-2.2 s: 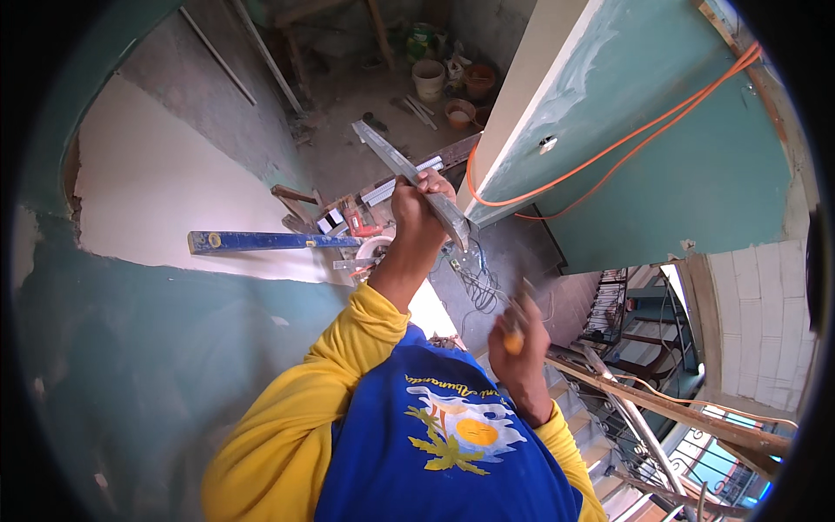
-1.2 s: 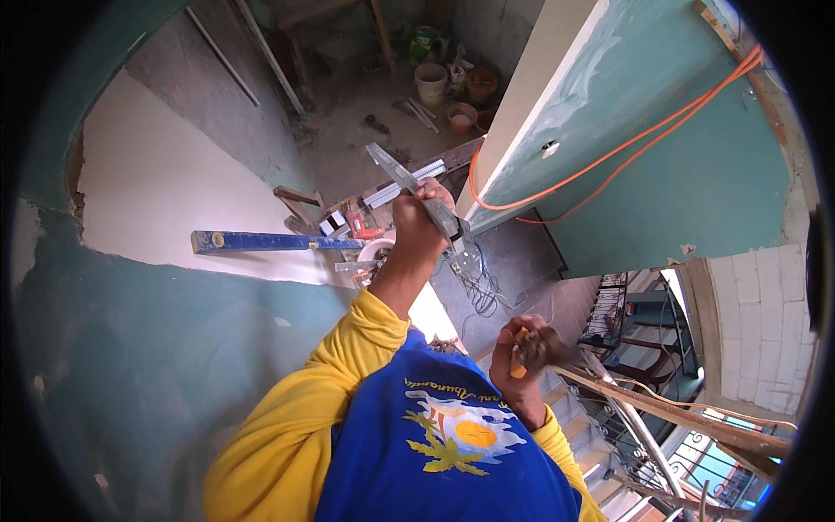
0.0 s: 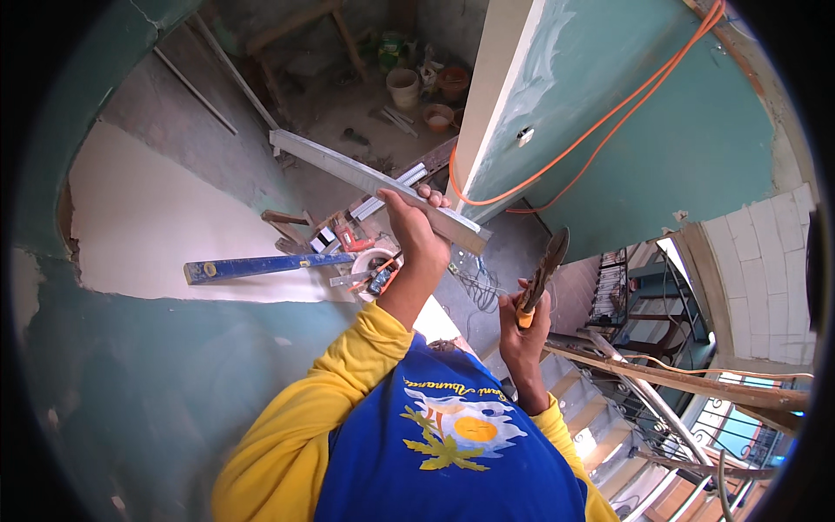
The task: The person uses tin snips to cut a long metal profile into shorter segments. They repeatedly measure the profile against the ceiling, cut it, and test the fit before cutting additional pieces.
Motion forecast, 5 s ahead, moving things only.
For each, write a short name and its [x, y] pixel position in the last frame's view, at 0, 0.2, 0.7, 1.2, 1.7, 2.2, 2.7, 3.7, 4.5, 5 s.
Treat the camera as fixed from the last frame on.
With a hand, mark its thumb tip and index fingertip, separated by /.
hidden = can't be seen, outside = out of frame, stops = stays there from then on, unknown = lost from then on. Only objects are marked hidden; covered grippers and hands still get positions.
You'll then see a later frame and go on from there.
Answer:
silver metal channel profile: [378, 184] [383, 165] [483, 143] [478, 175] outside hidden hidden hidden hidden hidden
tin snips with orange and black handles: [536, 290] [543, 273] [533, 211] [547, 230] [632, 294] [621, 324] [623, 340] [658, 158] hidden hidden
left hand: [379, 189]/[418, 192] [448, 200]/[446, 196] [499, 273]/[497, 252] [498, 241]/[497, 193] outside unknown
right hand: [502, 299]/[519, 286] [505, 283]/[528, 267] [495, 248]/[529, 224] [521, 266]/[547, 237] [592, 284]/[621, 280] [588, 321]/[611, 322] [598, 329]/[619, 333] [613, 175]/[632, 159] unknown

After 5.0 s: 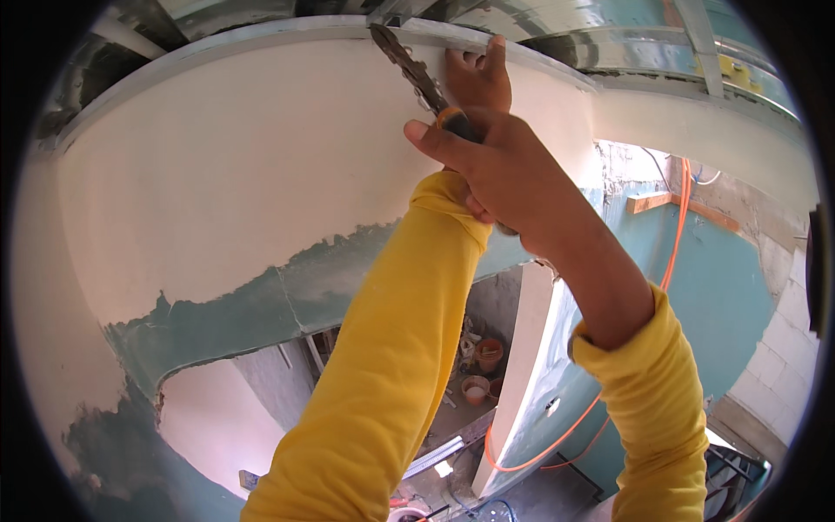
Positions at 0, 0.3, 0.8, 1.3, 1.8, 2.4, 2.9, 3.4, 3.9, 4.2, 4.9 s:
silver metal channel profile: [488, 43] [500, 51] [512, 54] [504, 55] [506, 51] [521, 57] [519, 57] [540, 64] [658, 332] [590, 496] [533, 501]
tin snips with orange and black handles: [436, 102] [480, 209] [602, 517] hidden hidden hidden hidden hidden outside outside outside
left hand: [508, 43]/[485, 44] [509, 48]/[479, 42] [512, 50]/[416, 52] [436, 35]/[411, 43] [425, 30]/[408, 41] [430, 31]/[429, 48] [431, 31]/[422, 46] [441, 36]/[423, 51] [661, 298]/[677, 298] [636, 485]/[627, 504] outside
right hand: [422, 155]/[449, 171] [477, 271]/[500, 232] outside/[599, 521] [580, 432]/[589, 407] [407, 59]/[412, 45] [420, 61]/[414, 31] [417, 63]/[413, 30] [480, 158]/[485, 112] outside outside outside

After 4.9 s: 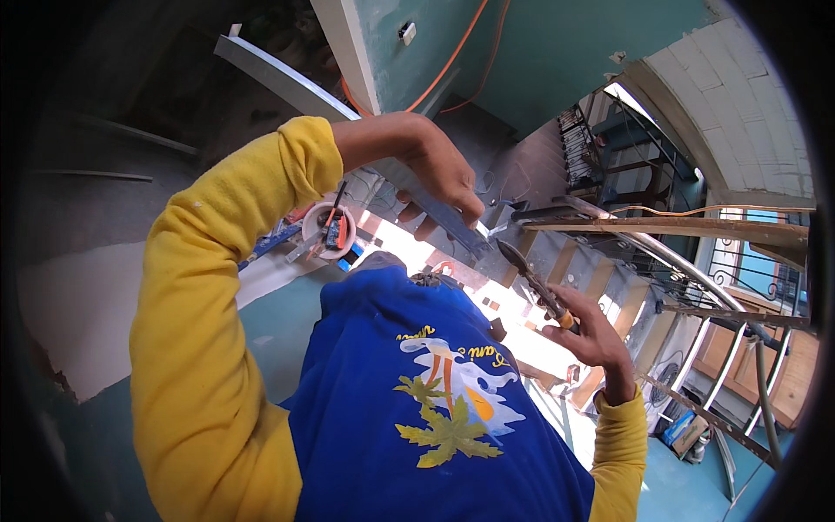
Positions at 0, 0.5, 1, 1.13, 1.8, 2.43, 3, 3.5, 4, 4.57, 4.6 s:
silver metal channel profile: [365, 141] [360, 151] [359, 160] [358, 161] [348, 168] [346, 171] [345, 170] [345, 152] [349, 90] [331, 79] [329, 79]
tin snips with orange and black handles: [548, 298] [529, 295] [524, 299] [523, 300] [514, 307] [509, 310] [508, 307] [497, 301] [468, 263] [460, 278] [460, 278]
left hand: [469, 225]/[433, 234] [468, 235]/[436, 249] [462, 238]/[431, 253] [460, 239]/[431, 255] [455, 250]/[416, 261] [448, 255]/[415, 266] [411, 274]/[403, 262] [406, 255]/[404, 238] [371, 96]/[377, 93] [314, 84]/[358, 57] [313, 82]/[357, 55]
right hand: [546, 332]/[546, 290] [530, 331]/[523, 292] [521, 333]/[516, 295] [519, 334]/[514, 297] [515, 340]/[511, 306] [509, 344]/[503, 305] [507, 337]/[502, 302] [494, 330]/[497, 302] [467, 291]/[476, 256] [453, 319]/[452, 273] [452, 318]/[452, 271]

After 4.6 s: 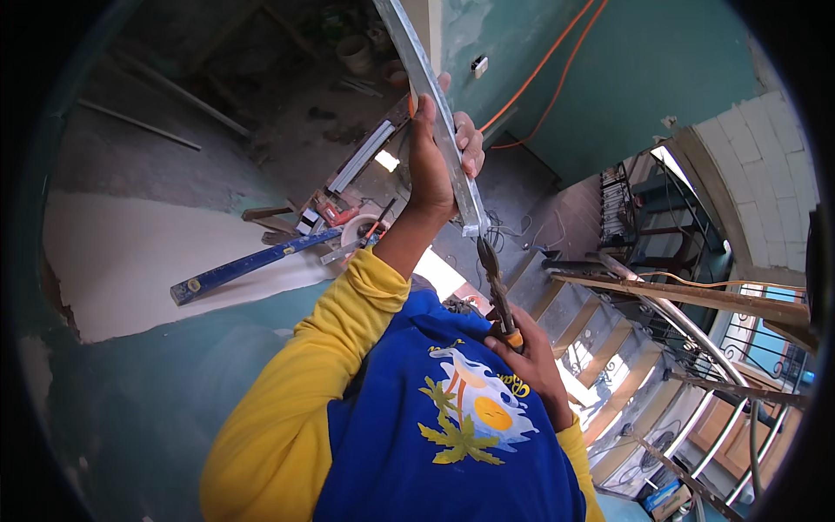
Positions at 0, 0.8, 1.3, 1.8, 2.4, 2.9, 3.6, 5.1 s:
silver metal channel profile: [428, 97] [423, 89] [415, 87] [442, 76] [446, 75] [449, 77] stops
tin snips with orange and black handles: [502, 308] [507, 284] stops
left hand: [417, 96]/[454, 80] [414, 91]/[442, 74] [404, 90]/[442, 72] [438, 80]/[471, 75] [453, 82]/[474, 84] [462, 85]/[477, 88] [459, 87]/[476, 92] [456, 93]/[475, 97]
right hand: [488, 343]/[496, 300] [486, 320]/[491, 291] [491, 314]/[486, 292] [490, 316]/[490, 304] [492, 314]/[490, 296] [495, 310]/[490, 290] [488, 306]/[491, 293] [483, 307]/[488, 289]

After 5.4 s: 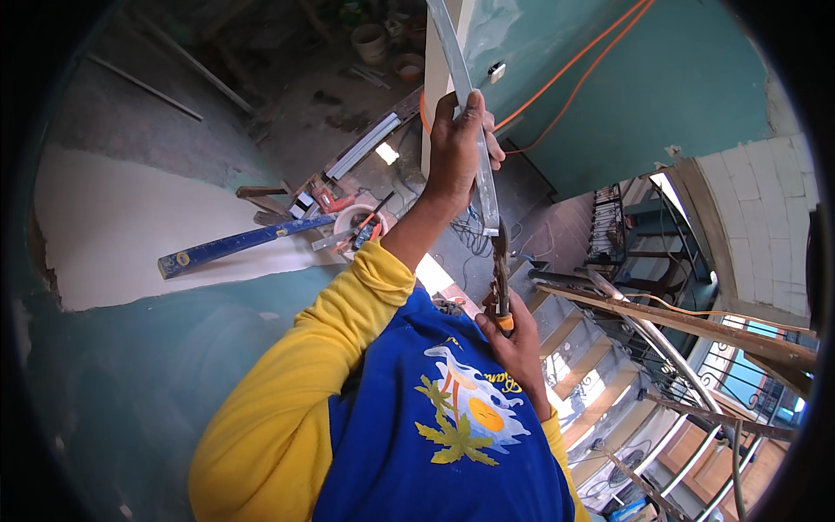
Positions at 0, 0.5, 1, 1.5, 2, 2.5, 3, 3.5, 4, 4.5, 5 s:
silver metal channel profile: [463, 89] [443, 88] [449, 89] [465, 96] [471, 97] [475, 95] [483, 92] stops
left hand: [469, 91]/[482, 91] [412, 73]/[466, 77] [418, 74]/[473, 79] [436, 78]/[490, 86] [442, 81]/[494, 91] [447, 78]/[500, 93] [457, 78]/[506, 94] [462, 81]/[510, 97] [460, 81]/[510, 98] stops

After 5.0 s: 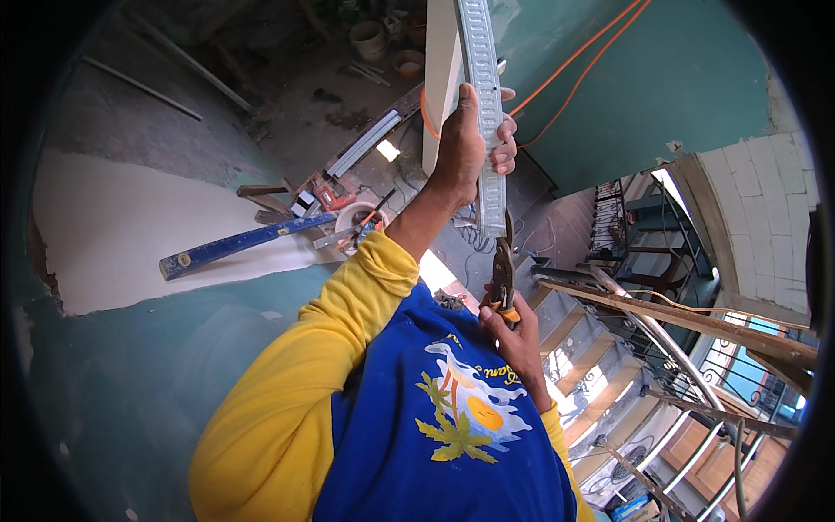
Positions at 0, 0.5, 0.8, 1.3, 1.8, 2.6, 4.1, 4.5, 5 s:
silver metal channel profile: [487, 94] [485, 93] [485, 92] [453, 81] [459, 87] [466, 87] [466, 89] [461, 88] [469, 87]

